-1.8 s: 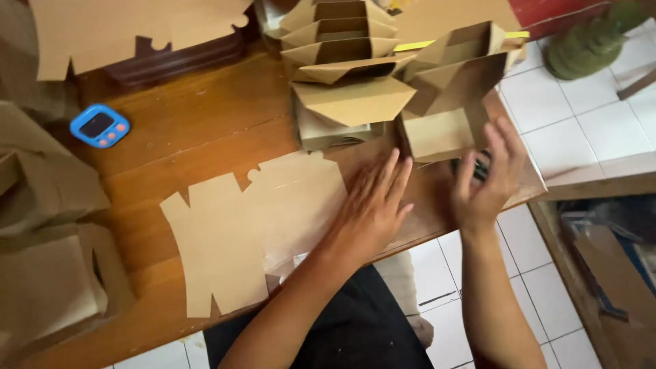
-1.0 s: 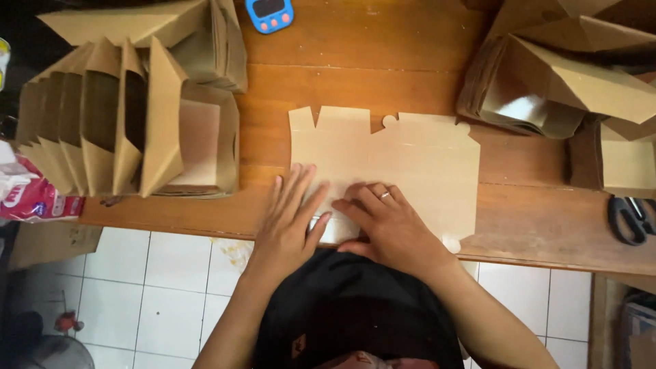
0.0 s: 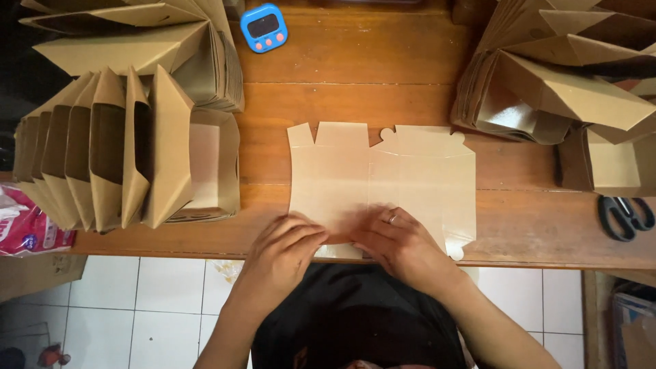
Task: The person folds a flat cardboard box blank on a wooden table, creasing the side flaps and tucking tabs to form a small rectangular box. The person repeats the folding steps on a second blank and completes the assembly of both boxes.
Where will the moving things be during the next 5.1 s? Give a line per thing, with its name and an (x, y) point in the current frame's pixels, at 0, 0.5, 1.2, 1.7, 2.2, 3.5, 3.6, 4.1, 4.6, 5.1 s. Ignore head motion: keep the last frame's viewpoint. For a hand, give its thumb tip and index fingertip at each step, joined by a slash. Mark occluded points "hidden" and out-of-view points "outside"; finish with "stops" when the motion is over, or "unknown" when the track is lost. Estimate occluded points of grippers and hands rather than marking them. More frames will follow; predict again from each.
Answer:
left hand: (324, 240)/(328, 234) (324, 223)/(322, 196) (343, 169)/(337, 138) (357, 157)/(344, 128) (358, 183)/(353, 154) (326, 174)/(308, 141) (331, 175)/(312, 148) (340, 183)/(327, 148) stops
right hand: (357, 244)/(351, 238) (347, 225)/(360, 203) (350, 228)/(361, 173) (348, 228)/(361, 172) (347, 225)/(365, 178) (347, 226)/(350, 155) (348, 226)/(349, 156) (385, 161)/(397, 118) (386, 162)/(394, 147) (363, 184)/(376, 153)

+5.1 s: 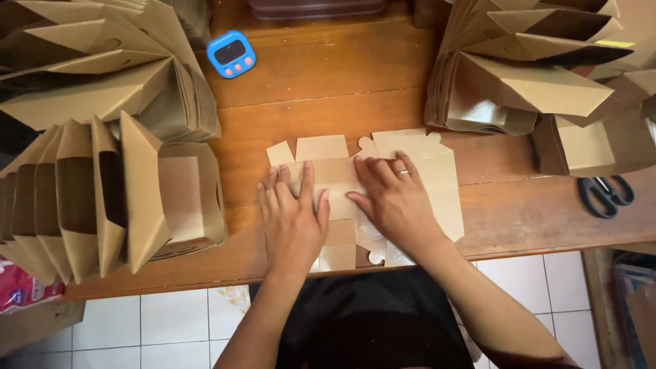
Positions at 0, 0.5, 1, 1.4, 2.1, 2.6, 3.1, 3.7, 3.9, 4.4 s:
left hand: (326, 193)/(309, 164) (374, 197)/(356, 166) (380, 194)/(351, 158) (375, 195)/(350, 159) (382, 204)/(399, 171) (380, 207)/(395, 182) (382, 206)/(396, 180) (389, 231)/(400, 211) (392, 286)/(377, 232) (379, 264)/(370, 241)
right hand: (348, 195)/(356, 163) (390, 163)/(393, 128) (400, 165)/(410, 161) (407, 176)/(403, 181) (429, 181)/(408, 169) (428, 164)/(427, 146) (441, 176)/(429, 167) (411, 197)/(429, 160) (409, 200)/(418, 161) (408, 200)/(416, 165)

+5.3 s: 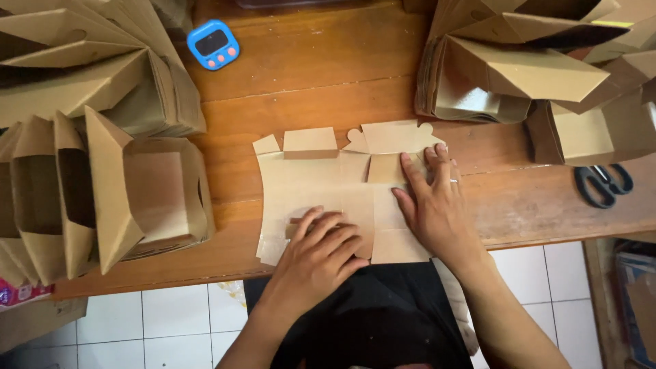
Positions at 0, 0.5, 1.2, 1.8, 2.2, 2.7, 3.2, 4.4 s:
left hand: (369, 257)/(359, 245) (365, 239)/(355, 233) (364, 220)/(341, 177) (386, 238)/(392, 232) (386, 214)/(393, 185) (420, 240)/(403, 231) (417, 222)/(415, 216) (419, 242)/(419, 220)
right hand: (395, 192)/(404, 156) (393, 190)/(403, 156) (393, 191)/(404, 155) (409, 273)/(412, 226) (406, 219)/(418, 192) (416, 224)/(435, 176) (422, 252)/(431, 224) (438, 223)/(454, 170)

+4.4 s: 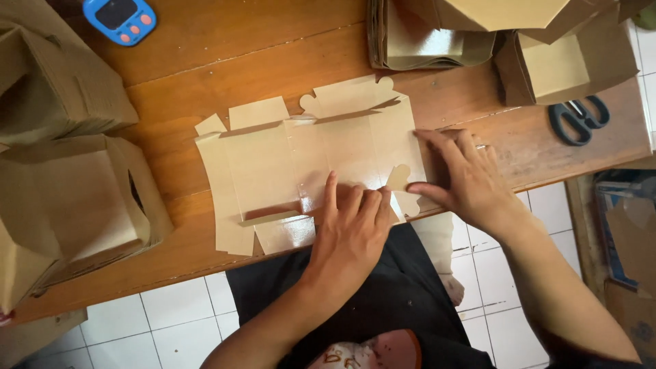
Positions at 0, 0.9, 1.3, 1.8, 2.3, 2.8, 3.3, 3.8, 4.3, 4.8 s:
die-cut brown cardboard box blank: (314, 164) (345, 163) (354, 160) (341, 169) (346, 170) (348, 168) (316, 174) (286, 134) (287, 134) (269, 137)
left hand: (389, 214)/(387, 191) (286, 258)/(265, 211) (269, 254)/(261, 239) (267, 254)/(266, 239) (281, 244)/(269, 243) (295, 226)/(254, 214) (256, 265)/(258, 233) (241, 258)/(259, 242) (219, 238)/(243, 208) (249, 231)/(255, 222)
right hand: (410, 190)/(421, 131) (430, 190)/(437, 176) (431, 188)/(432, 175) (412, 220)/(395, 173) (327, 244)/(305, 218) (329, 227)/(303, 205) (315, 253)/(310, 253) (349, 190)/(325, 187) (357, 203)/(329, 188) (348, 214)/(333, 198)

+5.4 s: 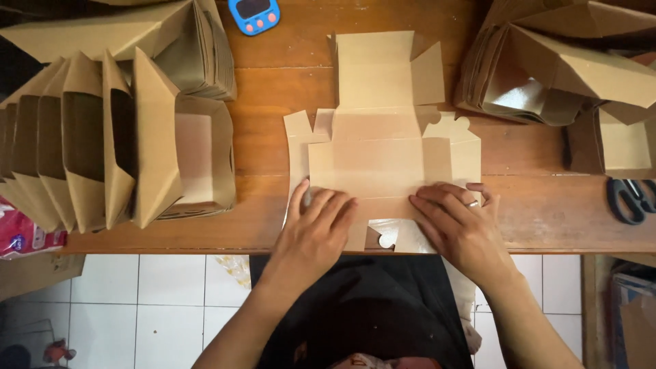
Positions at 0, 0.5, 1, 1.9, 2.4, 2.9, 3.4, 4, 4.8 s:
die-cut brown cardboard box blank: (377, 131) (383, 126) (386, 121) (388, 121) (391, 127) (387, 144) (383, 171) (386, 169) (391, 153)
left hand: (347, 219)/(357, 202) (361, 208)/(373, 195) (373, 187)/(381, 173) (348, 202)/(353, 169) (324, 193)/(328, 172) (312, 197)/(331, 176) (326, 224)/(344, 201) (334, 220)/(350, 191) (356, 183)/(325, 201)
right hand: (414, 214)/(412, 204) (409, 206)/(411, 202) (408, 180)/(425, 153) (416, 209)/(417, 187) (421, 198)/(427, 188) (432, 218)/(436, 214) (435, 230)/(426, 193) (425, 209)/(439, 196) (416, 186)/(462, 156)

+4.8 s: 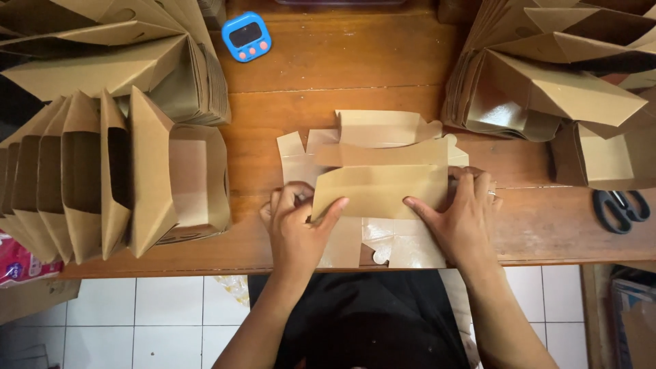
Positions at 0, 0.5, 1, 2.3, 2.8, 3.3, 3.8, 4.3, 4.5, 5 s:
die-cut brown cardboard box blank: (383, 172) (385, 171) (380, 170) (386, 169) (368, 193) (370, 202) (375, 212) (375, 163) (368, 152) (371, 154)
left hand: (350, 203)/(320, 221) (334, 200)/(325, 187) (362, 210)/(360, 170) (320, 217)/(297, 176) (286, 205)/(319, 188) (313, 210)/(314, 191) (337, 226)/(346, 215) (338, 207)/(308, 198) (345, 191)/(293, 155) (346, 202)/(354, 181)
right hand: (409, 203)/(452, 173) (407, 208)/(452, 174) (405, 209)/(452, 173) (449, 211)/(472, 219) (450, 218)/(429, 195) (423, 203)/(417, 193) (424, 209)/(417, 199) (411, 197)/(423, 201) (400, 191)/(427, 176) (406, 195)/(433, 166)

